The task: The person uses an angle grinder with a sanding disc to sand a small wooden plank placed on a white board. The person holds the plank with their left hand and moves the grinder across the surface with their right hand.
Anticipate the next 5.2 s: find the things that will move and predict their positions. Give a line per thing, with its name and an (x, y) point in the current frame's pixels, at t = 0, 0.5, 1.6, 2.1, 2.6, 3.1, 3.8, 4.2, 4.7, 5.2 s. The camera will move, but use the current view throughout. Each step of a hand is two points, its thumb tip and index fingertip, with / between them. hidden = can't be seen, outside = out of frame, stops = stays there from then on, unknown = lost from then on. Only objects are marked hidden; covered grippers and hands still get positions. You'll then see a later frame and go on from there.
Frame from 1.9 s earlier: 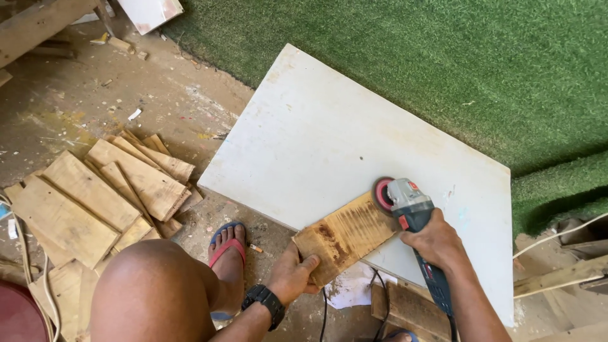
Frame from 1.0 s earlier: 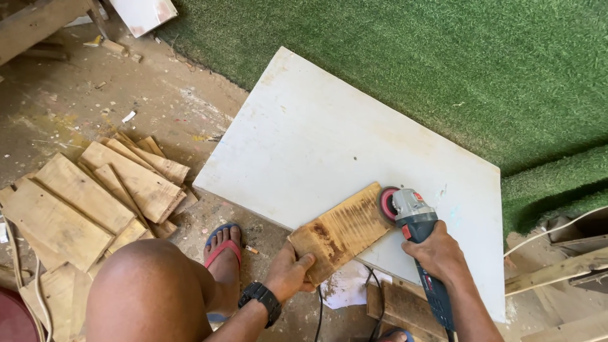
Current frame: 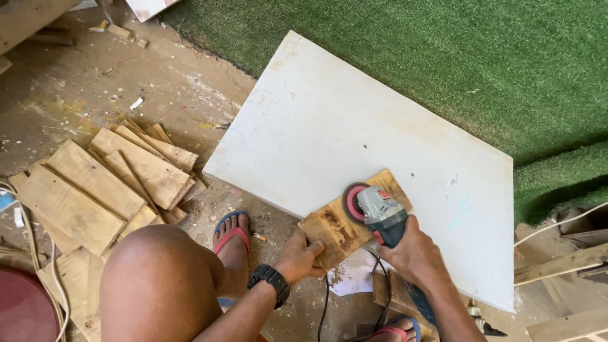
small wooden plank with dark stain: (351, 220) (353, 220) (348, 214) (348, 214) (344, 211) (340, 213) stops
angle grinder with red sanding disc: (395, 239) (401, 242) (429, 251) (427, 257) (462, 267) (433, 264) (433, 251) stops
left hand: (322, 244)/(319, 233) (321, 247)/(317, 230) (317, 241)/(313, 233) (314, 237)/(308, 236) (321, 230)/(312, 221) (313, 230)/(315, 227) (310, 230)/(304, 225) (313, 230)/(315, 233) stops
right hand: (375, 249)/(401, 223) (382, 253)/(407, 230) (409, 255)/(435, 238) (407, 260)/(434, 243) (439, 263)/(465, 253) (413, 269)/(439, 260) (412, 251)/(438, 244) (413, 251)/(437, 246) (405, 261)/(429, 246) (408, 258)/(432, 246)

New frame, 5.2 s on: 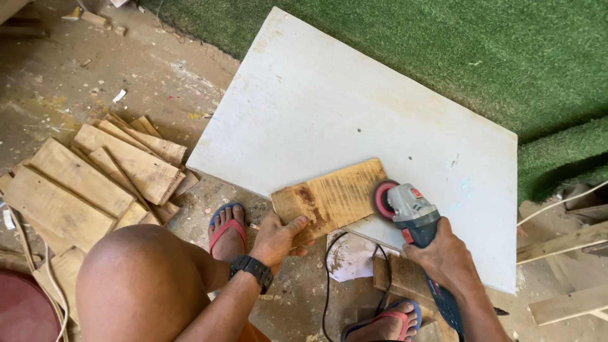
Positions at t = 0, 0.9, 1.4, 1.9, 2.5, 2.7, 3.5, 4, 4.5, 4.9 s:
angle grinder with red sanding disc: (426, 239) (441, 242) (424, 228) (424, 228) (417, 225) (427, 215) (414, 214) (414, 214) (408, 206) (437, 223)
left hand: (307, 220)/(309, 221) (306, 218)/(309, 221) (303, 219)/(296, 212) stops
right hand: (404, 246)/(430, 232) (419, 245)/(445, 233) (400, 234)/(427, 220) (401, 235)/(426, 222) (394, 233)/(420, 217) (404, 221)/(434, 206) (391, 221)/(419, 205) (392, 222)/(419, 207) (386, 217)/(412, 198) (412, 231)/(441, 218)

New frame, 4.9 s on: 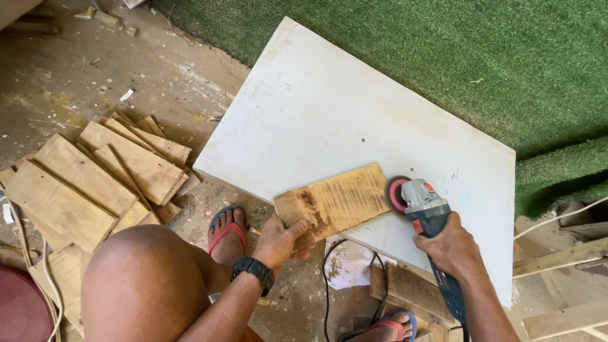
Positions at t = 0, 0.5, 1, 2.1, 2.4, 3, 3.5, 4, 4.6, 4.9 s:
small wooden plank with dark stain: (333, 204) (334, 205) (340, 210) (348, 214) stops
angle grinder with red sanding disc: (436, 234) (438, 242) (461, 257) (421, 247) (418, 245) (415, 233) (417, 229) (417, 224) (417, 218) (413, 243)
left hand: (306, 223)/(299, 219) (308, 225)/(310, 225) (311, 229)/(310, 220) (319, 241)/(319, 237) (318, 243)/(318, 241) (317, 243)/(315, 236) stops
right hand: (411, 240)/(440, 228) (416, 246)/(442, 229) (436, 252)/(463, 245) (400, 256)/(428, 235) (397, 252)/(425, 230) (393, 241)/(423, 227) (393, 236)/(424, 223) (387, 230)/(418, 219) (396, 226)/(423, 204) (394, 251)/(418, 226)

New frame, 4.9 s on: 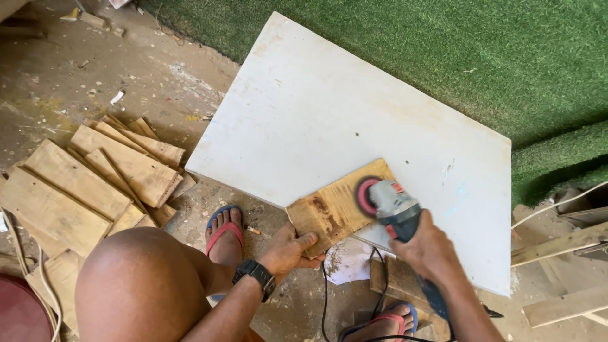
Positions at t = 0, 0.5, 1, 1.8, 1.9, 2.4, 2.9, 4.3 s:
small wooden plank with dark stain: (342, 207) (342, 206) (341, 205) (340, 205) (340, 204) (340, 204) (340, 204) (322, 198)
angle grinder with red sanding disc: (409, 235) (410, 235) (418, 244) (423, 244) (431, 244) (438, 235) (429, 243) (484, 259)
left hand: (315, 238)/(312, 232) (316, 238)/(318, 235) (313, 235)/(311, 231) (313, 234)/(303, 233) (314, 234)/(306, 235) (314, 235)/(310, 236) (314, 234)/(309, 234) (297, 232)/(293, 220)
right hand: (390, 243)/(414, 217) (388, 242)/(413, 223) (399, 252)/(423, 228) (401, 253)/(428, 227) (410, 252)/(435, 232) (416, 240)/(443, 225) (408, 248)/(436, 237) (460, 248)/(477, 237)

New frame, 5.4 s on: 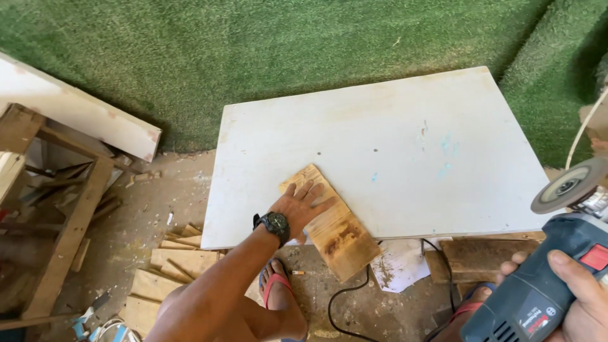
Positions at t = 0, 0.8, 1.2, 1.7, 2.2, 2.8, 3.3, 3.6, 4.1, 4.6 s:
small wooden plank with dark stain: (329, 222) (363, 228) (357, 231) (361, 244) (363, 246) (362, 246) (364, 245) (363, 245) (363, 242) (364, 241)
angle grinder with red sanding disc: (556, 271) (521, 271) (491, 263) (441, 250) (423, 243) (434, 229) (436, 224) (415, 238) (444, 211) (446, 215)
left hand: (304, 246)/(334, 199) (342, 238)/(315, 212) (314, 243)/(314, 240) (340, 260)/(340, 255) (343, 264)/(345, 260) (341, 264)/(344, 259) (342, 263)/(347, 261) (342, 264)/(345, 263) (339, 263)/(342, 260) (335, 259)/(341, 255)
right hand: (555, 247)/(520, 250) (507, 254)/(499, 255) (464, 254)/(473, 250) (416, 259)/(449, 243) (403, 255)/(429, 231) (411, 244)/(438, 214) (409, 237)/(440, 211) (395, 254)/(415, 221) (421, 224)/(450, 198) (423, 229)/(449, 200)

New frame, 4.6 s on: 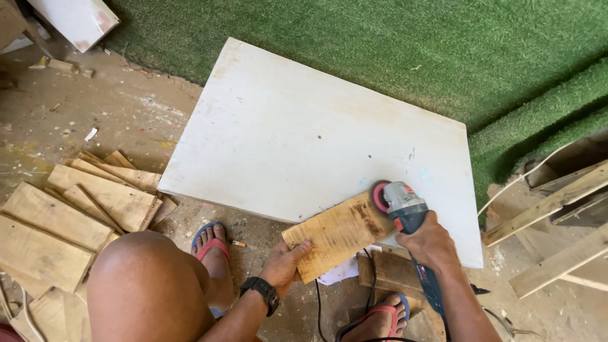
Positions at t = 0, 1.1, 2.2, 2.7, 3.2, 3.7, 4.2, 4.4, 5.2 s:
angle grinder with red sanding disc: (417, 233) (422, 230) (410, 236) (412, 244) (413, 240) (415, 237) (401, 255) (423, 250) (410, 260)
right hand: (396, 238)/(421, 221) (403, 233)/(428, 222) (391, 244)/(414, 222) (391, 252)/(418, 231) (392, 243)/(417, 229) (394, 243)/(420, 222) (383, 262)/(407, 239) (397, 255)/(428, 237) (391, 264)/(416, 247)

